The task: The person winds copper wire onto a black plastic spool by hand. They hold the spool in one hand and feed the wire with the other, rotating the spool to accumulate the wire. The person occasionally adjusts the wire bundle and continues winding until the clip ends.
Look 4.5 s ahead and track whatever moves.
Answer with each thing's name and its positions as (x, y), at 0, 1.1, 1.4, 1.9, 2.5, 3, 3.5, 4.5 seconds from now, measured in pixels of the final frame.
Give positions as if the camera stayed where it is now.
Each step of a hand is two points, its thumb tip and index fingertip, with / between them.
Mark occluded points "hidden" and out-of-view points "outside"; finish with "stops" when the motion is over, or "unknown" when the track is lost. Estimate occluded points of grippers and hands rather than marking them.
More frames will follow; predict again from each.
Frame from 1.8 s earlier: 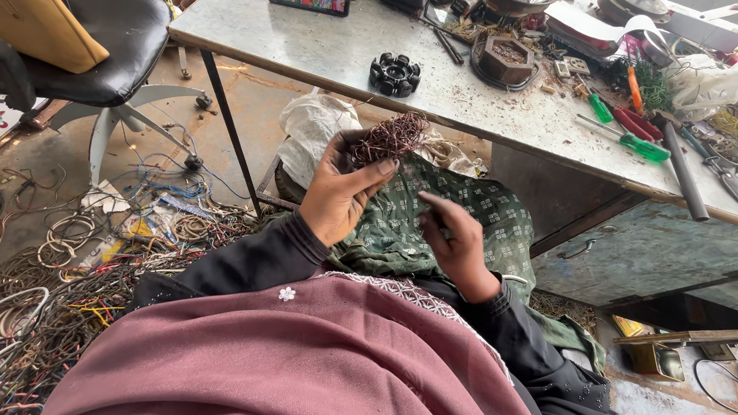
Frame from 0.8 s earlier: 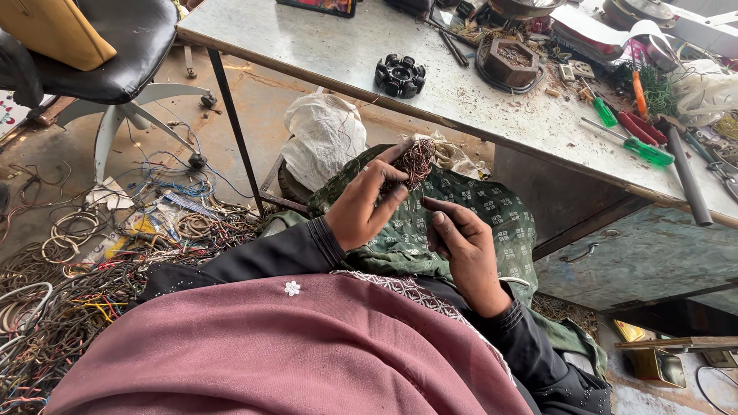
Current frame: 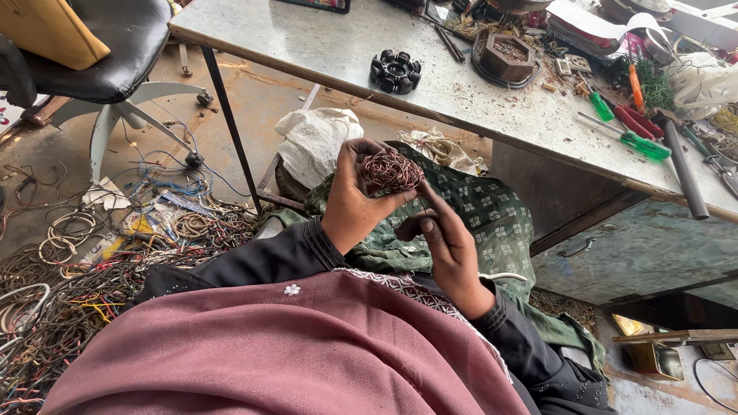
tangled copper wire bundle: (390, 173) (420, 206) (416, 185) (417, 205) (427, 210) (427, 192) (428, 218) (439, 253)
left hand: (412, 195)/(381, 153) (424, 228)/(428, 183) (419, 203)/(421, 174) (419, 214)/(425, 193) (414, 217)/(425, 184) (410, 193)/(420, 173) (407, 199)/(417, 200) (415, 249)/(460, 226)
right hand: (424, 222)/(427, 183) (432, 226)/(438, 187) (436, 216)/(442, 177) (443, 213)/(435, 179) (464, 204)/(453, 196) (454, 214)/(445, 197) (452, 232)/(451, 209) (477, 246)/(480, 243)

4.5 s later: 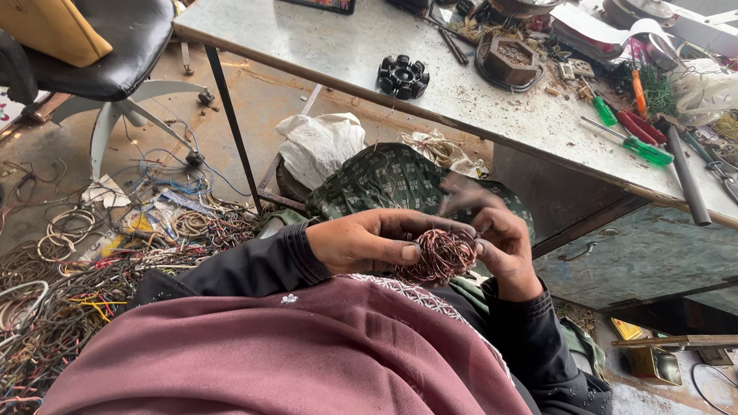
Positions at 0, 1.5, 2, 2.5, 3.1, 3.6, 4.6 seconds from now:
tangled copper wire bundle: (438, 255) (412, 171) (416, 181) (406, 213) (393, 216) (390, 207) (415, 200)
left hand: (415, 251)/(460, 228) (411, 189)/(401, 157) (413, 195)/(411, 169) (423, 241)/(413, 207) (409, 190)/(412, 205) (385, 166)/(400, 181) (401, 191)/(410, 183)
right hand: (477, 249)/(480, 245) (434, 207)/(436, 194) (437, 203)/(442, 175) (421, 234)/(414, 195) (427, 211)/(426, 202) (382, 252)/(407, 190) (402, 224)/(428, 173)

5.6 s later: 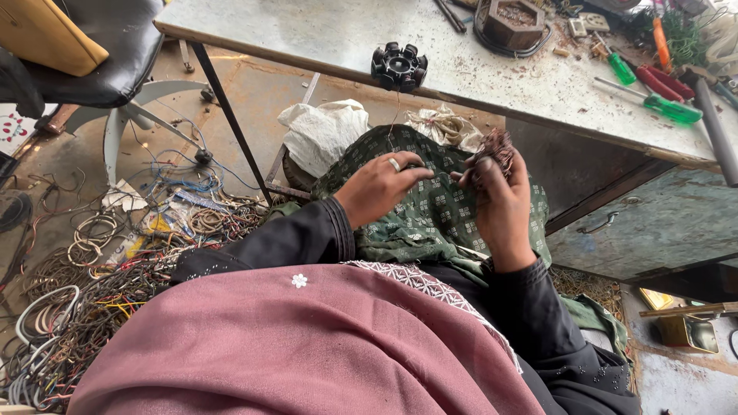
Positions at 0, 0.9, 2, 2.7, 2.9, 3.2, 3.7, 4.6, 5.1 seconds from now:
tangled copper wire bundle: (494, 156) (628, 120) (496, 194) (507, 160) (499, 160) (480, 155) (482, 172) (514, 176) (559, 168)
black plastic spool: (398, 67) (398, 67) (398, 67) (398, 67) (398, 67) (398, 67) (398, 67) (460, 206) (471, 201)
left hand: (415, 186)/(429, 170) (486, 140)/(496, 128) (468, 170)/(481, 169) (478, 189)/(484, 163) (479, 181)/(490, 166) (479, 173)/(479, 156) (471, 177)/(483, 163) (455, 232)/(469, 192) (475, 242)/(477, 178)
right hand: (487, 163)/(488, 146) (620, 128)/(640, 101) (500, 200)/(504, 141) (494, 161)/(519, 131) (484, 162)/(515, 129) (471, 173)/(494, 127) (470, 192)/(514, 114) (478, 196)/(507, 149) (518, 176)/(562, 136)

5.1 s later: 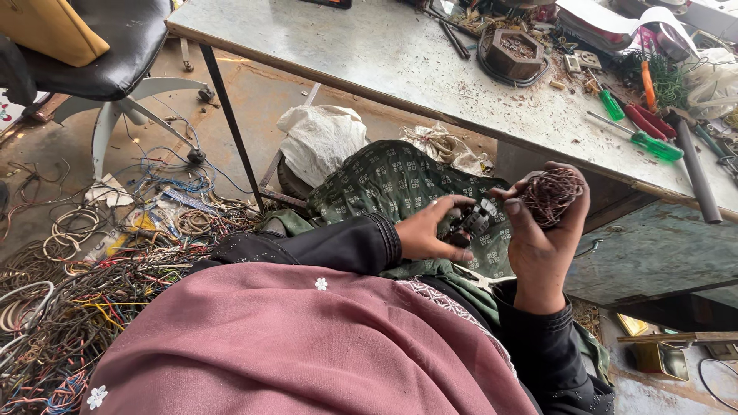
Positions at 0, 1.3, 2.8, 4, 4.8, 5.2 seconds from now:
tangled copper wire bundle: (550, 196) (420, 208) (438, 206) (434, 210) (414, 214) (413, 214)
black plastic spool: (470, 221) (400, 220) (376, 196) (402, 211) (373, 199) (373, 199)
left hand: (467, 261)/(471, 200) (406, 238)/(387, 216) (384, 173)/(373, 184) (412, 231)/(397, 211) (383, 193)/(363, 191) (382, 192)/(367, 182)
right hand: (512, 201)/(553, 166) (423, 221)/(429, 189) (422, 226)/(426, 188) (426, 208)/(422, 196) (403, 223)/(407, 206) (402, 224)/(406, 206)

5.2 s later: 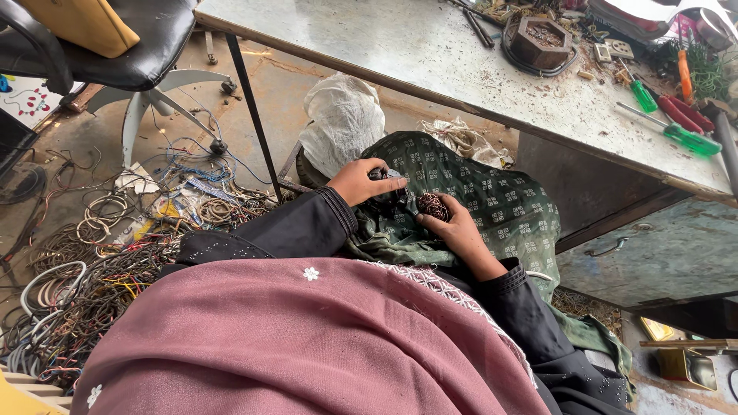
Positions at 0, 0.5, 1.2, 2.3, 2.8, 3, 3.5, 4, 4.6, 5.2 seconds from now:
tangled copper wire bundle: (432, 207) (431, 208) (431, 209) (455, 204) (454, 200) (453, 197) (455, 199) (437, 204) stops
black plastic spool: (392, 191) (390, 191) (390, 191) (404, 204) (406, 199) (409, 205) (404, 203) (395, 197) stops
left hand: (401, 185)/(386, 174) (401, 186)/(386, 176) (400, 186)/(386, 174) (420, 212)/(406, 204) (427, 215)/(406, 197) (429, 226)/(408, 200) (422, 224)/(401, 199) (410, 211)/(391, 195) (407, 204)/(387, 191) (407, 204)/(387, 192)
right hand: (420, 218)/(426, 199) (419, 218)/(425, 199) (419, 220)/(424, 201) (444, 207)/(445, 188) (439, 210)/(449, 185) (438, 206)/(445, 184) (438, 207)/(447, 187) (423, 212)/(431, 195) stops

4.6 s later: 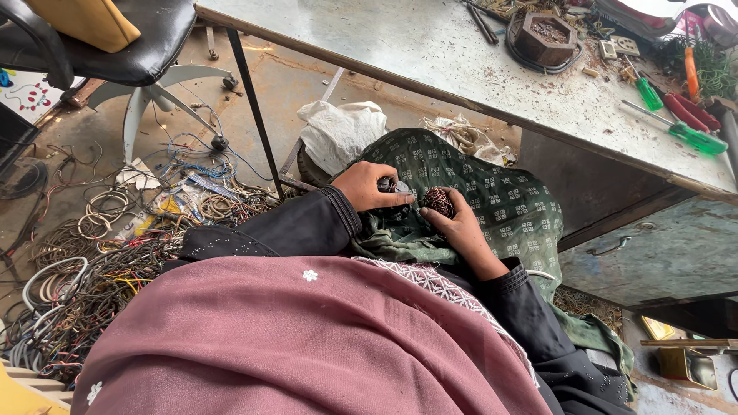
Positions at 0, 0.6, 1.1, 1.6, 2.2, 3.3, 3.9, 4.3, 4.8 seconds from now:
tangled copper wire bundle: (438, 203) (438, 203) (438, 201) (444, 204) (453, 201) (475, 193) (482, 191) (528, 185) (462, 206)
black plastic spool: (394, 194) (394, 194) (395, 194) (395, 193) (403, 206) (414, 216) (405, 194) (403, 182) (428, 232)
left hand: (409, 202)/(389, 188) (410, 202)/(390, 190) (410, 209)/(391, 190) (405, 176)/(394, 181) (406, 157)/(406, 187) (431, 235)/(413, 211) (415, 203)/(410, 187) (425, 203)/(405, 182) (430, 251)/(427, 219)
right hand: (424, 212)/(432, 195) (424, 212)/(432, 195) (425, 210)/(432, 191) (437, 198)/(432, 192) (443, 192)/(441, 186) (464, 190)/(469, 181) (480, 178)/(477, 174) (507, 180)/(532, 169) (474, 186)/(458, 174)

